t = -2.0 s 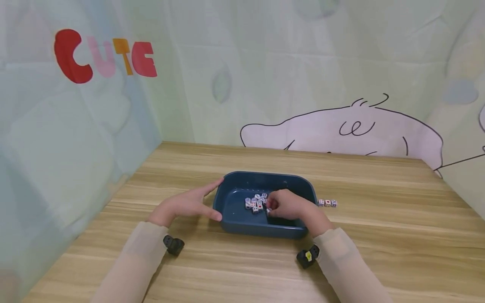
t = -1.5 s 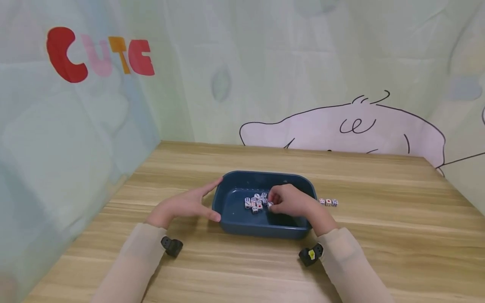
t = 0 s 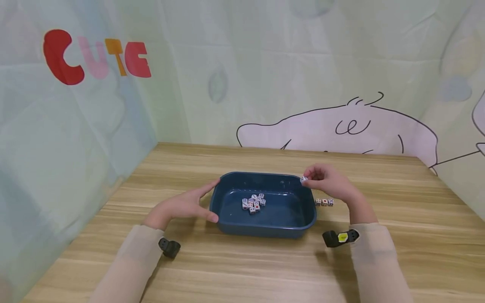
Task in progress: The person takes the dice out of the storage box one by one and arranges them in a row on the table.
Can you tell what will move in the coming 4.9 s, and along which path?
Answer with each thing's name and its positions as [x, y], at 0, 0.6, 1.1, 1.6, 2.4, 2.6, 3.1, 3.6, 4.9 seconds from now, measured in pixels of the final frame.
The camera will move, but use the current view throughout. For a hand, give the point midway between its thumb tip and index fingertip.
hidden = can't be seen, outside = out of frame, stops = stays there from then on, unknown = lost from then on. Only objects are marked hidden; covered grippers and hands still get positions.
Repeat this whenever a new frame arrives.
white die with colored pips: [303, 179] [330, 181] [338, 187] [340, 194] [337, 200] stops
right hand: [294, 181] [319, 182] [326, 188] [327, 196] [326, 203] [326, 203] [325, 204] [326, 192] [261, 185]

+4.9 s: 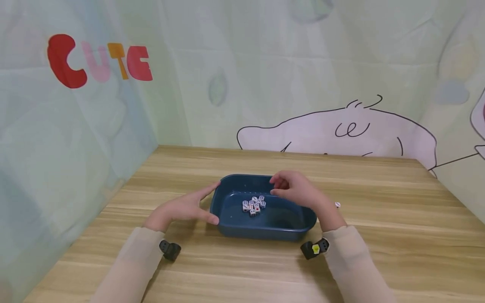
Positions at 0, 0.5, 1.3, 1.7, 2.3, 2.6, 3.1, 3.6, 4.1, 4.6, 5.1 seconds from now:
white die with colored pips: [263, 205] [263, 205] [263, 205] [263, 204] [264, 204] [264, 202] [266, 199] [267, 196] [275, 186] [298, 179] [314, 178]
right hand: [262, 187] [255, 195] [253, 202] [254, 204] [254, 205] [254, 203] [256, 200] [257, 196] [265, 187] [288, 180] [303, 179]

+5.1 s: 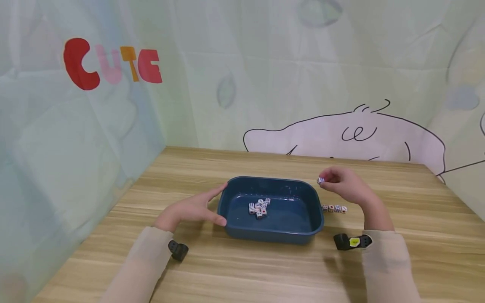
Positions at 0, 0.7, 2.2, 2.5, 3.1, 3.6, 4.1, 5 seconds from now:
white die with colored pips: [321, 181] [345, 190] [350, 208] stops
right hand: [310, 182] [332, 192] [339, 210] [339, 210] [340, 204] [331, 185] [313, 182] [283, 188]

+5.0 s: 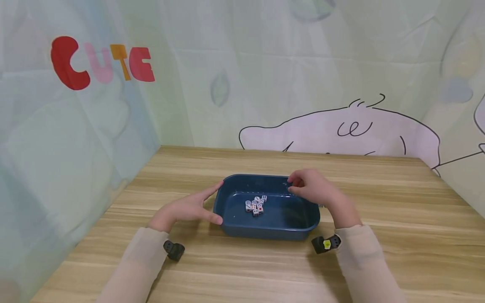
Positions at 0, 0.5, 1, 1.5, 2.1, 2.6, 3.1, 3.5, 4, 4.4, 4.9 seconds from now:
white die with colored pips: [255, 212] [255, 212] [255, 212] [255, 212] [255, 212] [255, 212] [255, 212] [255, 213] [255, 214] [256, 204] [275, 190]
right hand: [279, 186] [269, 190] [260, 197] [252, 205] [249, 210] [248, 210] [248, 212] [246, 213] [246, 213] [248, 206] [268, 192]

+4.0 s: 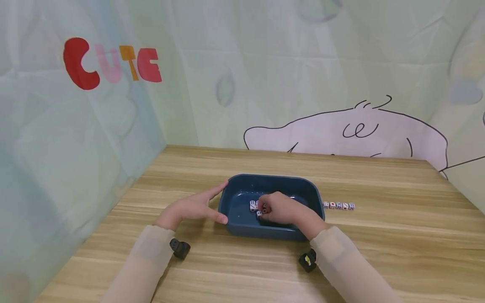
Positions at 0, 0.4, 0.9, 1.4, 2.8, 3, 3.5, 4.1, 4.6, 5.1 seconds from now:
white die with colored pips: [259, 214] [261, 204] [280, 190] [322, 176] [360, 202] [360, 204] stops
right hand: [251, 213] [253, 206] [272, 192] [313, 179] [349, 205] [349, 207] [348, 207] [348, 208] [347, 188] [330, 173]

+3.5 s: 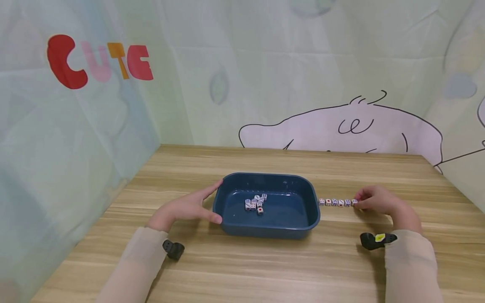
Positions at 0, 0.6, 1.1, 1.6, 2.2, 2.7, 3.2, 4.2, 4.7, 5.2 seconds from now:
right hand: [344, 205] [344, 205] [343, 185] [326, 171] [299, 175] [282, 179] [267, 186] [250, 207] [251, 209] [252, 210]

